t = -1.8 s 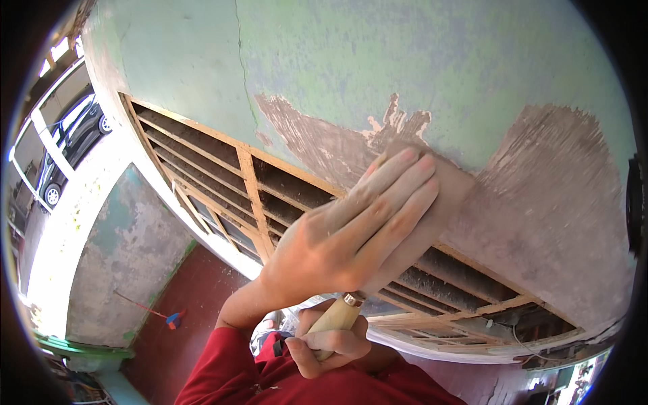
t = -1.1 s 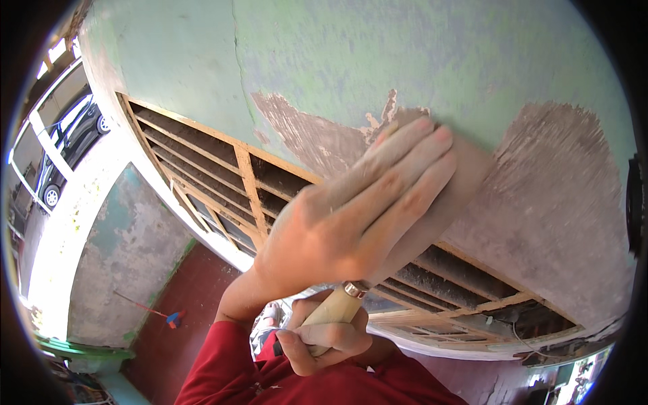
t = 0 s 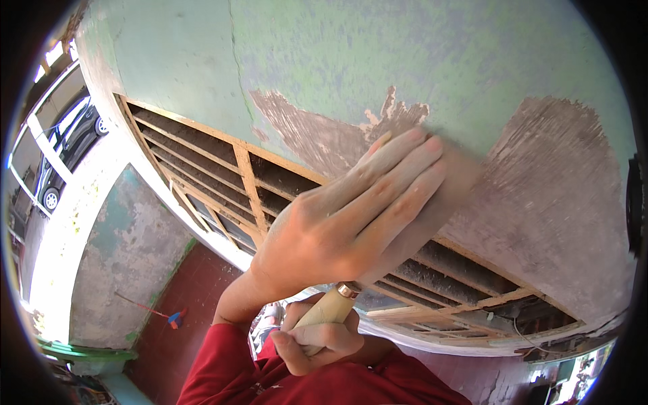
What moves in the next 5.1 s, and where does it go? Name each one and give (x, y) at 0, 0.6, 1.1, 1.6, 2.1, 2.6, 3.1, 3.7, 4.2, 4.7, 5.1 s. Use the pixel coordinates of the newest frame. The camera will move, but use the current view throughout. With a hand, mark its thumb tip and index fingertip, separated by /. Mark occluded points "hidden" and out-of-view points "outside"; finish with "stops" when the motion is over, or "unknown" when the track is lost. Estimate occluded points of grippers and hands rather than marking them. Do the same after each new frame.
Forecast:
metal paint scraper with wooden handle: (380, 267) (385, 265) (388, 262) (384, 266) (385, 258) (380, 267) (381, 260) (384, 257) (389, 256) (388, 266) (395, 260)
left hand: (413, 196)/(431, 164) (421, 195)/(442, 158) (424, 187)/(450, 148) (402, 199)/(431, 159) (411, 186)/(434, 146) (398, 199)/(422, 164) (410, 182)/(430, 147) (416, 170)/(437, 135) (422, 173)/(439, 141) (420, 187)/(441, 152) (426, 183)/(448, 146)
right hand: (274, 321)/(263, 337) (265, 324)/(290, 340) (269, 325)/(284, 338) (268, 327)/(300, 339) (265, 324)/(299, 340) (280, 326)/(310, 337) (283, 317)/(297, 327) (274, 321)/(294, 332) (281, 323)/(303, 326) (285, 326)/(300, 338) (278, 327)/(299, 336)

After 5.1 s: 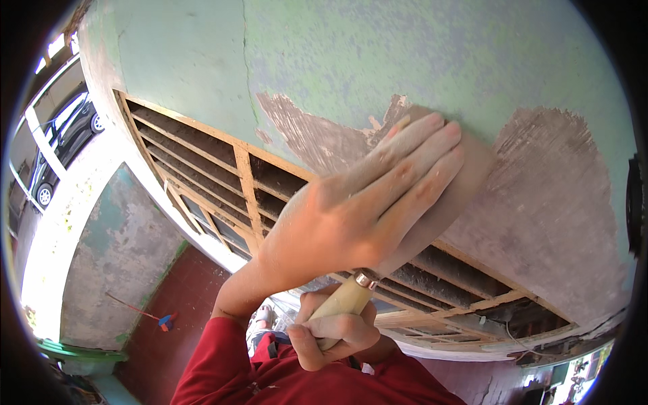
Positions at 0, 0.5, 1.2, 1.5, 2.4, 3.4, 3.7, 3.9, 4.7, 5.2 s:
metal paint scraper with wooden handle: (395, 258) (389, 259) (393, 252) (395, 247) (399, 250) (370, 286) (410, 283) (425, 276) (437, 291) (439, 296)
left hand: (425, 186)/(447, 151) (408, 188)/(436, 150) (418, 183)/(448, 148) (415, 179)/(449, 142) (423, 181)/(456, 143) (354, 292)/(359, 293) (411, 257)/(424, 245) (436, 238)/(453, 222) (466, 231)/(500, 215) (466, 229)/(505, 219)
right hand: (278, 326)/(299, 335) (276, 325)/(305, 333) (281, 317)/(302, 323) (283, 318)/(307, 322) (285, 324)/(306, 330) (338, 343)/(345, 301) (374, 340)/(399, 284) (388, 335)/(415, 273) (355, 344)/(398, 313) (343, 361)/(361, 356)

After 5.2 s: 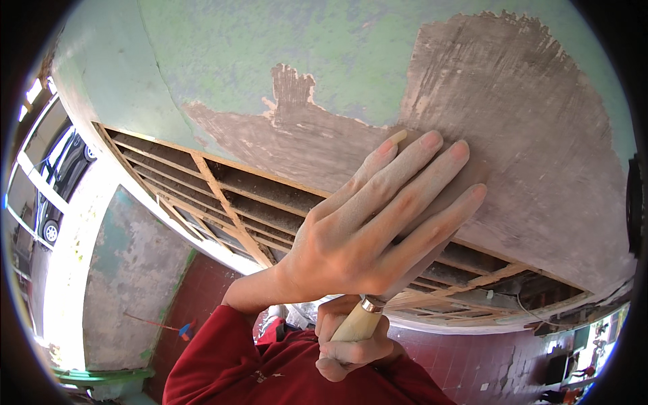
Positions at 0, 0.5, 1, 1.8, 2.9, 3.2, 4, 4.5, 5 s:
metal paint scraper with wooden handle: (396, 283) (396, 284) (396, 280) (387, 285) (398, 272) (394, 278) (396, 279) (408, 277) (406, 285)
left hand: (426, 202)/(467, 185) (421, 214)/(460, 196) (432, 200)/(464, 185) (419, 215)/(446, 196) (432, 203)/(467, 170) (424, 215)/(452, 183) (428, 206)/(460, 183) (438, 190)/(477, 166) (439, 204)/(472, 180)
right hand: (307, 354)/(324, 349) (303, 352)/(321, 350) (299, 347)/(317, 349) (296, 344)/(318, 348) (301, 336)/(321, 338) (305, 339)/(325, 343) (301, 347)/(318, 349) (310, 342)/(334, 345) (313, 350)/(332, 349)

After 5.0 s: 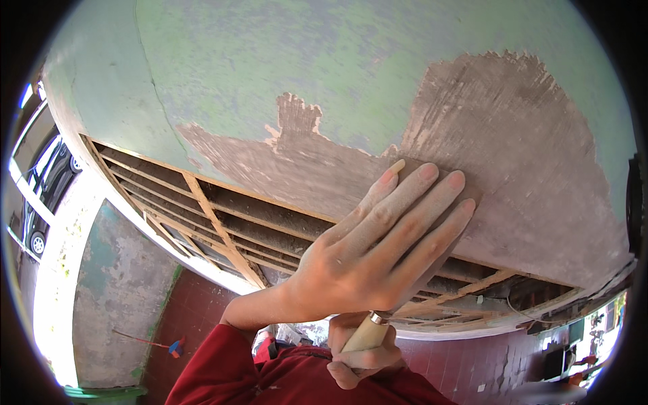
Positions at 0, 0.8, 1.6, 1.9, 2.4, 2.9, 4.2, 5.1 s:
metal paint scraper with wooden handle: (403, 298) (413, 290) (403, 291) (406, 276) (422, 270) (408, 276) (436, 266) (470, 262)
left hand: (431, 220)/(463, 198) (441, 198)/(474, 170) (444, 195)/(480, 169) (453, 180)/(492, 149) (459, 173)/(496, 142) (442, 180)/(477, 143) (426, 240)/(449, 206) (404, 211)/(430, 170)
right hand: (314, 364)/(332, 362) (322, 358)/(341, 359) (315, 349)/(330, 354) (312, 345)/(328, 348) (313, 344)/(332, 347) (313, 344)/(328, 349) (438, 321)/(448, 265) (494, 318)/(488, 260)

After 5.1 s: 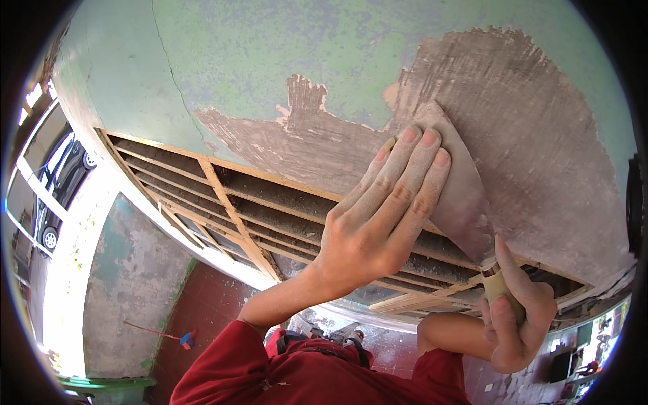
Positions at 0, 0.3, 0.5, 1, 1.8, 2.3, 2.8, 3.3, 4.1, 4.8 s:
metal paint scraper with wooden handle: (476, 239) (458, 228) (437, 206) (435, 224) (485, 239) (484, 226) (489, 243) (480, 234) (453, 215) (479, 249)
left hand: (410, 190)/(433, 148) (400, 168)/(415, 134) (383, 143)/(392, 109) (372, 153)/(394, 116) (409, 193)/(416, 146) (399, 184)/(413, 139) (406, 191)/(417, 144) (402, 182)/(414, 132) (373, 171)/(383, 111) (383, 190)/(408, 134)
right hand: (501, 298)/(494, 239) (484, 295)/(484, 228) (471, 289)/(463, 217) (482, 294)/(467, 233) (585, 317)/(541, 325) (584, 299)/(538, 317) (578, 319)/(537, 328) (581, 318)/(531, 330) (568, 293)/(515, 312) (572, 324)/(533, 328)

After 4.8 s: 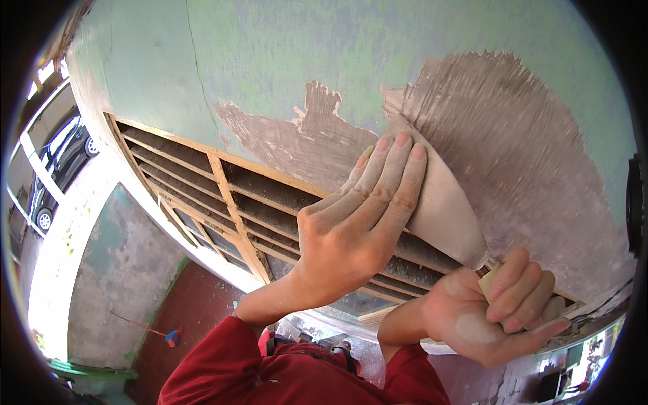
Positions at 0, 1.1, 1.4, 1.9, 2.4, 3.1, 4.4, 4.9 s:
metal paint scraper with wooden handle: (468, 245) (433, 254) (386, 246) (352, 234) (353, 237) (354, 241) (359, 234) (360, 243)
left hand: (382, 191)/(408, 140) (384, 178)/(406, 145) (361, 178)/(385, 156) (361, 167)/(387, 153) (362, 169)/(386, 152) (350, 169)/(392, 148) (353, 161)/(389, 137) (349, 169)/(394, 147)
right hand: (559, 322)/(520, 324) (467, 364)/(485, 318) (382, 328)/(422, 260) (344, 277)/(328, 265) (343, 286)/(333, 281) (352, 292)/(340, 284) (359, 290)/(343, 276) (362, 295)/(342, 276)

